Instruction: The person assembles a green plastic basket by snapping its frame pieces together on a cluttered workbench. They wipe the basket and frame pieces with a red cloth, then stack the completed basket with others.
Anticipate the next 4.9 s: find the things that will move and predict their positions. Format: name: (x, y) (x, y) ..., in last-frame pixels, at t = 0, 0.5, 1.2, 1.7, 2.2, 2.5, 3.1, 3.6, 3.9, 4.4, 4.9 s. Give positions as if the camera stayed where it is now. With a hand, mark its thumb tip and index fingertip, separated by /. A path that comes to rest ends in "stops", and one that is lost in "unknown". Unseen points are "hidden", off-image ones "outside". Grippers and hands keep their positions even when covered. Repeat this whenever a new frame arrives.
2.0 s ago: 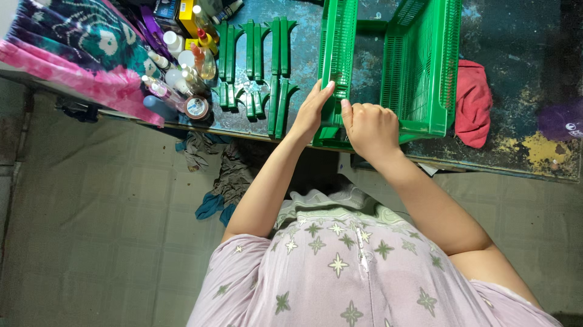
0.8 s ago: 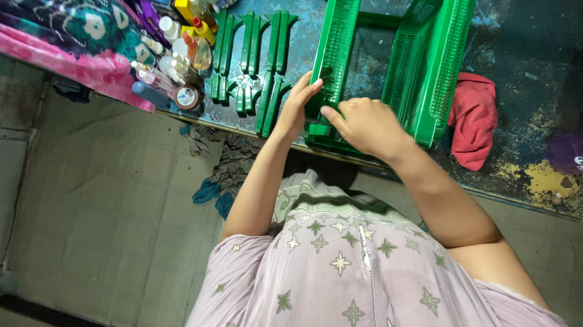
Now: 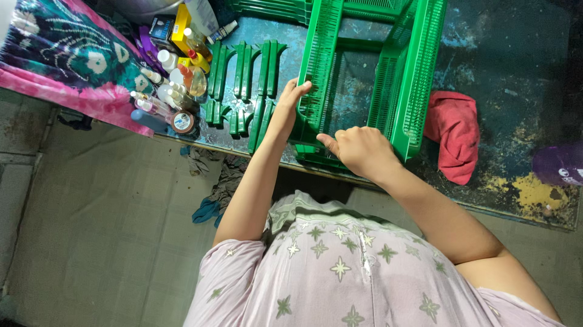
green two-tier plastic basket: (366, 82) (368, 75) (364, 72) (380, 64) (385, 60) (392, 57) (395, 62) (394, 69) (394, 69) (393, 61) (397, 50)
left hand: (306, 85)/(309, 79) (316, 80)/(307, 66) (310, 52)/(314, 43) (312, 66)/(309, 48) (312, 94)/(311, 78) (314, 106)/(312, 90) (316, 121)/(314, 108) (308, 116)/(301, 94) (296, 32)/(298, 3) (324, 17)/outside (326, 24)/outside
right hand: (320, 140)/(348, 152) (327, 125)/(344, 118) (400, 66)/(418, 44) (426, 73)/(440, 52) (408, 100)/(428, 88) (403, 111)/(424, 102) (399, 130)/(412, 129) (397, 134)/(404, 136) (372, 90)/(389, 67) (350, 80)/(384, 71) (346, 84)/(378, 73)

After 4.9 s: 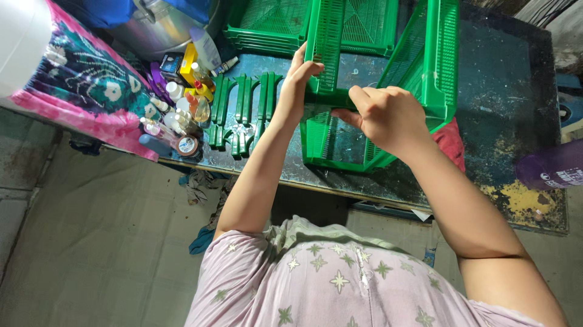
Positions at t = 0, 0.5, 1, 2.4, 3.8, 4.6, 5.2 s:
green two-tier plastic basket: (378, 86) (377, 90) (371, 92) (370, 110) (364, 138) (366, 133) (365, 131)
left hand: (317, 65)/(316, 40) (314, 60)/(318, 46) (314, 62)/(320, 48) (315, 163)/(305, 144) (282, 160)/(284, 140) (312, 129)/(311, 106) (312, 133)/(311, 108)
right hand: (336, 115)/(363, 106) (367, 81)/(383, 54) (429, 60)/(432, 47) (391, 158)/(405, 157) (345, 225)/(342, 202) (331, 182)/(332, 162) (327, 184)/(326, 165)

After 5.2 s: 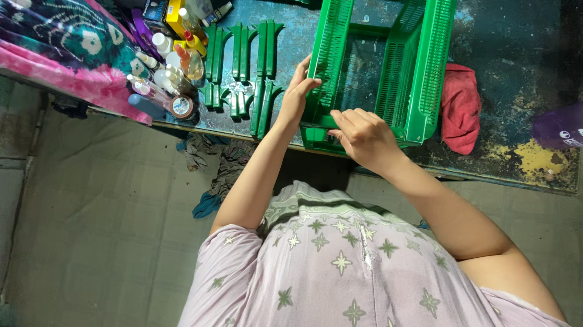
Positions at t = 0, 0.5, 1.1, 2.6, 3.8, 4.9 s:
green two-tier plastic basket: (378, 71) (382, 69) (408, 69) (417, 60) (400, 64) (397, 48)
red cloth: (460, 107) (460, 107) (460, 107) (489, 85) (430, 60) (332, 76)
left hand: (317, 81)/(316, 54) (319, 80)/(315, 53) (288, 92)/(288, 93) (315, 87)/(313, 72) (317, 95)/(295, 59) (315, 99)/(285, 61)
right hand: (334, 135)/(333, 113) (332, 132)/(339, 115) (354, 105)/(367, 92) (483, 107)/(488, 99) (388, 85)/(421, 31) (331, 99)/(312, 76)

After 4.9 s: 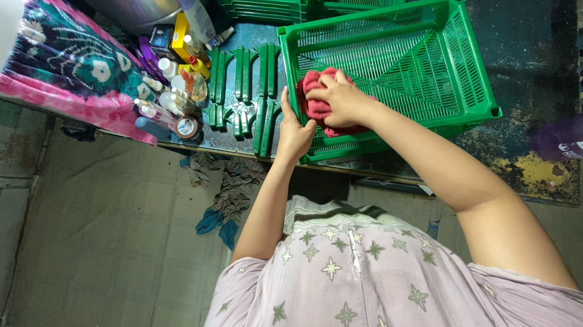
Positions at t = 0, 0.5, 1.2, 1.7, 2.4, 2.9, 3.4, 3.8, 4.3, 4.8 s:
red cloth: (328, 98) (315, 61) (391, 16) (445, 39) (374, 89) (399, 86) (373, 108) (468, 94) (434, 51) (319, 65)
left hand: (311, 119)/(282, 84) (306, 119)/(279, 81) (296, 120)/(280, 81) (300, 115)/(285, 77) (304, 99)/(286, 78) (300, 93)/(289, 76) (307, 95)/(295, 78) (311, 95)/(298, 75) (315, 98)/(297, 80) (298, 94)/(295, 81)
right hand: (327, 119)/(308, 97) (318, 70)/(295, 51) (386, 12)/outside (434, 52)/(422, 33) (379, 104)/(367, 104) (401, 102)/(401, 94) (375, 127)/(356, 120) (457, 99)/(445, 91) (431, 53)/(434, 34) (311, 63)/(314, 41)

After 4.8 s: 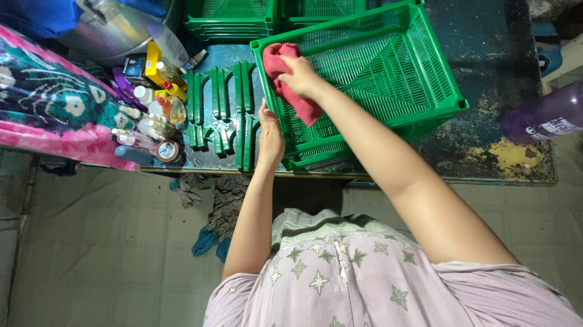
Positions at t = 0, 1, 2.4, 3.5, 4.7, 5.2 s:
red cloth: (290, 78) (333, 88) (450, 148) stops
green plastic frame piece: (250, 143) hidden hidden (245, 131) (237, 105) (342, 107)
left hand: (268, 111)/(265, 98) (271, 103)/(268, 90) (278, 99)/(268, 85) (244, 144)/(242, 134) (237, 114)/(238, 93) (339, 116)/(341, 91)
right hand: (280, 77)/(281, 55) (352, 104)/(333, 78) (439, 93)/(443, 70) (286, 133)/(283, 112) (300, 126)/(295, 108) (405, 124)/(406, 117)

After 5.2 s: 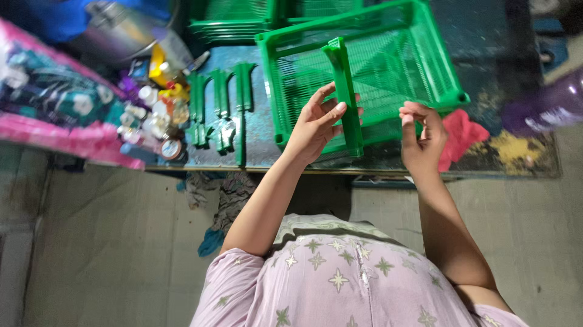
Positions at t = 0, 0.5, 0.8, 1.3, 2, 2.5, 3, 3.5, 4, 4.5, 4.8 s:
red cloth: (458, 136) (458, 136) (452, 139) (530, 78) (364, 91) (377, 62) (377, 56) (380, 72) (365, 72) (336, 82) (342, 75)
green plastic frame piece: (345, 96) (403, 92) (397, 90) (364, 77) (340, 67) (364, 84) (355, 80) (350, 103) (347, 102) (329, 77) (334, 77)
left hand: (342, 105)/(344, 82) (405, 99)/(409, 88) (399, 93)/(400, 87) (368, 80)/(367, 72) (333, 83)/(344, 74) (361, 107)/(360, 84) (347, 97)/(351, 90) (340, 94)/(358, 100) (356, 103)/(361, 98) (329, 92)/(327, 72) (331, 96)/(332, 77)
right hand: (408, 113)/(408, 106) (411, 164)/(419, 147) (441, 155)/(445, 146) (540, 99)/(554, 80) (347, 122)/(364, 85) (393, 46)/(423, 12) (384, 49)/(410, 17) (367, 56)/(388, 47) (367, 58)/(388, 34) (327, 91)/(350, 59) (341, 79)/(351, 49)

